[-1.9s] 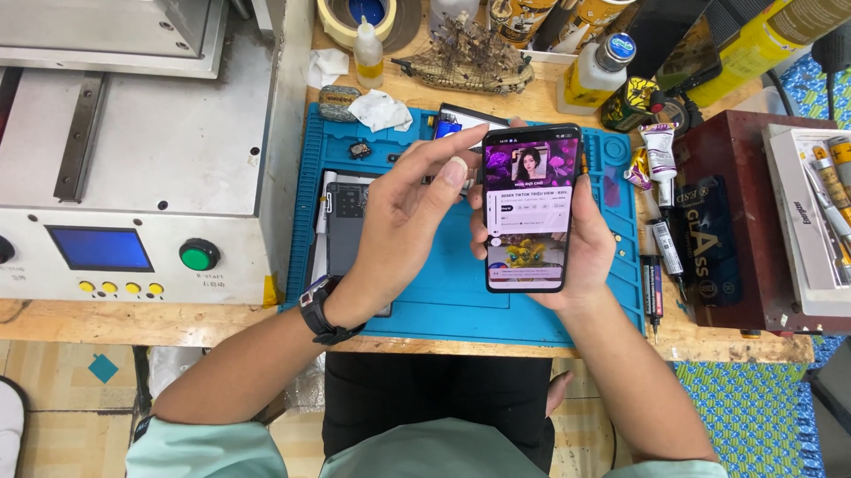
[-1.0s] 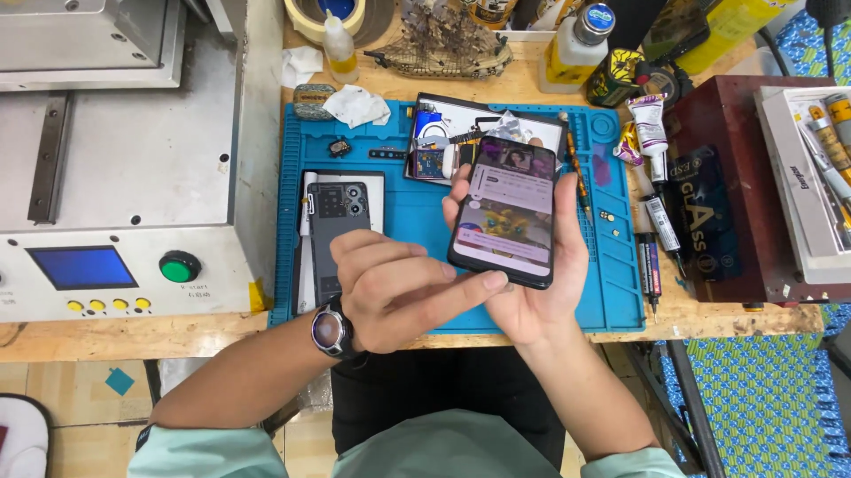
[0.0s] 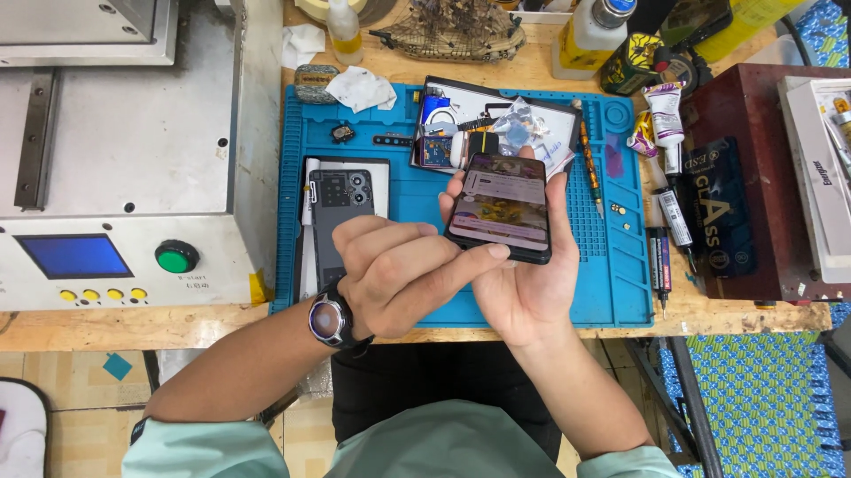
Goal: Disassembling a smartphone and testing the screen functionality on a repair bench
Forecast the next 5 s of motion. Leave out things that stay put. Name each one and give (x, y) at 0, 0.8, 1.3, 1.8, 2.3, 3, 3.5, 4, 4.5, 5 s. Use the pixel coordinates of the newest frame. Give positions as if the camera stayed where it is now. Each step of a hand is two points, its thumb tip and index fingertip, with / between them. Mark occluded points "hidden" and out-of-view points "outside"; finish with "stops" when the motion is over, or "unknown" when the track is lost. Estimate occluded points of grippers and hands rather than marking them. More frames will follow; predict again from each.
black smartphone with back cover removed: (500, 207) (538, 208) (531, 230) (517, 235) (502, 240) (499, 241) (499, 241) (496, 241) (502, 241) (490, 242)
left hand: (466, 252)/(494, 245) (526, 353)/(541, 332) (464, 179)/(495, 150) (486, 198)/(488, 154) (490, 206)/(472, 165) (492, 209)/(467, 168) (492, 209)/(469, 170) (494, 213)/(462, 170) (445, 165)/(436, 140) (420, 151)/(417, 129)
right hand: (562, 182)/(523, 151) (596, 186)/(508, 164) (593, 197)/(505, 191) (573, 212)/(496, 201) (554, 219)/(489, 204) (551, 218)/(485, 203) (549, 218)/(484, 202) (544, 220)/(482, 204) (554, 220)/(491, 208) (538, 229)/(472, 219)

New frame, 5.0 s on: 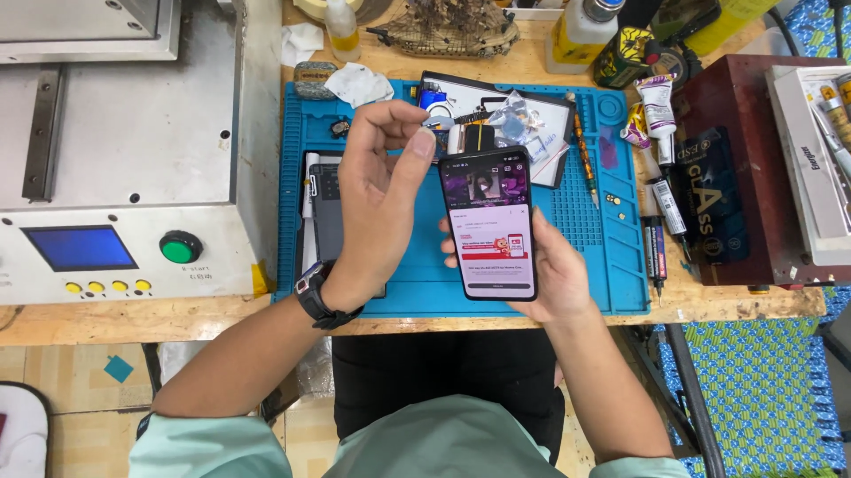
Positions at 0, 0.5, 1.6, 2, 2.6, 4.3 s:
black smartphone with back cover removed: (489, 226) (519, 236) (463, 237) stops
left hand: (423, 133)/(419, 114) (347, 179)/(362, 146) (479, 400)/(485, 405) (528, 327)/(531, 291) (529, 320)/(530, 276) (352, 308)/(346, 299)
right hand: (535, 211)/(472, 203) (522, 247)/(503, 193) outside outside outside (611, 208)/(607, 182)

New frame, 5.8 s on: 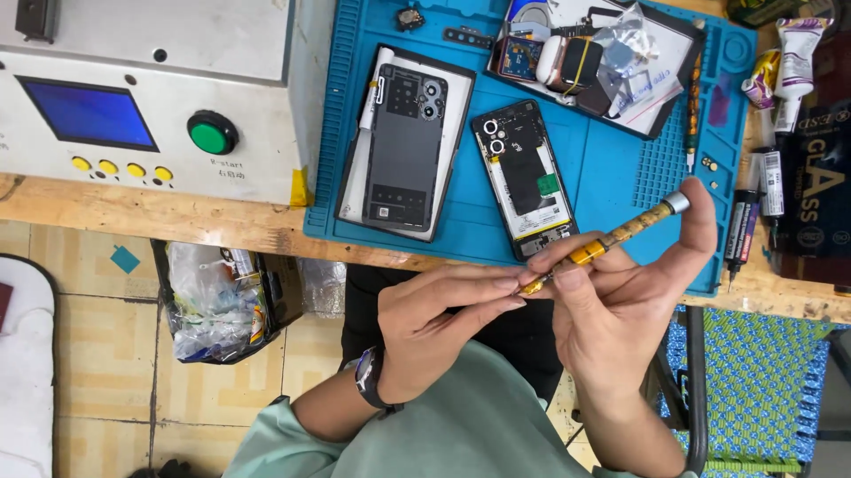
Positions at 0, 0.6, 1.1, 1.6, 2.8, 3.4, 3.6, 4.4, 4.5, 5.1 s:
yellow precision screwdriver with silver cap: (608, 242) (668, 339) (689, 268) (614, 232) (609, 251) (582, 244) (588, 245) (606, 227) (636, 237) (643, 282)
left hand: (520, 309)/(510, 283) (554, 315)/(557, 300) (547, 284)/(547, 253) (525, 264)/(527, 246) (470, 324)/(475, 318) (381, 173)/(378, 163) (418, 121)/(415, 112) (474, 147)/(471, 140) (499, 212)/(496, 204) (546, 295)/(518, 279)
right hand: (567, 262)/(685, 192) (600, 324)/(630, 313) (635, 262)/(773, 270) (583, 244)/(660, 230) (617, 266)/(625, 258) (557, 265)/(618, 243) (570, 249)/(624, 250) (570, 238)/(650, 229) (600, 240)/(709, 232) (618, 289)/(734, 262)

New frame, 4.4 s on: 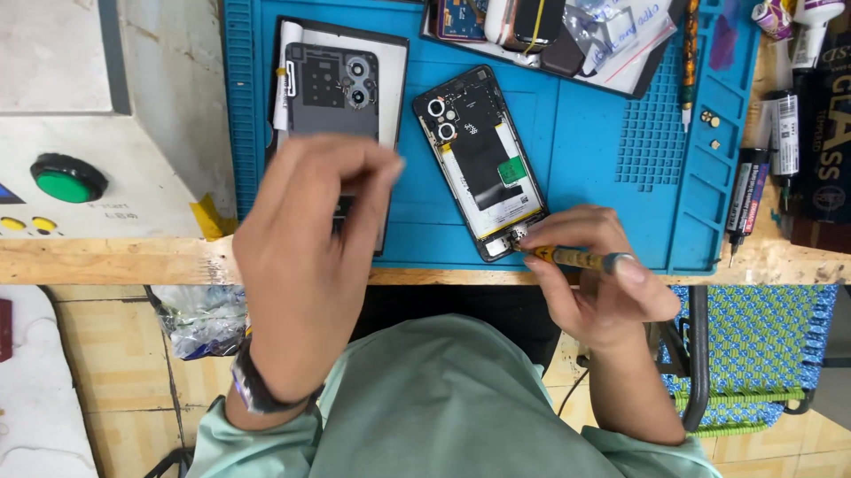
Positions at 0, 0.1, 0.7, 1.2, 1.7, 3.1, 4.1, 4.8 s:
yellow precision screwdriver with silver cap: (572, 258) (611, 265) (628, 295) (641, 322) (643, 281) (611, 277) (594, 288) (592, 285)
left hand: (395, 174)/(387, 169) (436, 253)/(429, 248) (508, 333)/(472, 321) (518, 326)/(476, 328) (513, 302)/(488, 280) (491, 281)/(488, 247) (475, 270)/(486, 251) (488, 271)/(501, 248)
right hand: (535, 260)/(621, 276) (572, 257)/(699, 276) (598, 308)/(737, 268) (592, 320)/(701, 325) (586, 265)/(667, 265) (546, 243)/(554, 232) (552, 259)/(578, 256) (536, 245)/(557, 237)

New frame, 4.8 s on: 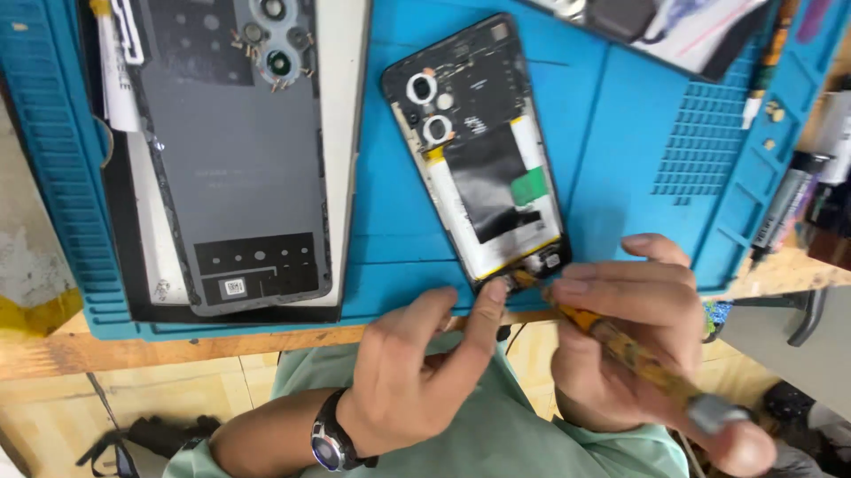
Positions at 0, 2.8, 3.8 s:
yellow precision screwdriver with silver cap: (620, 347) (787, 215) (787, 215)
left hand: (481, 314)/(500, 290) (534, 365)/(542, 352) (517, 400)/(527, 375)

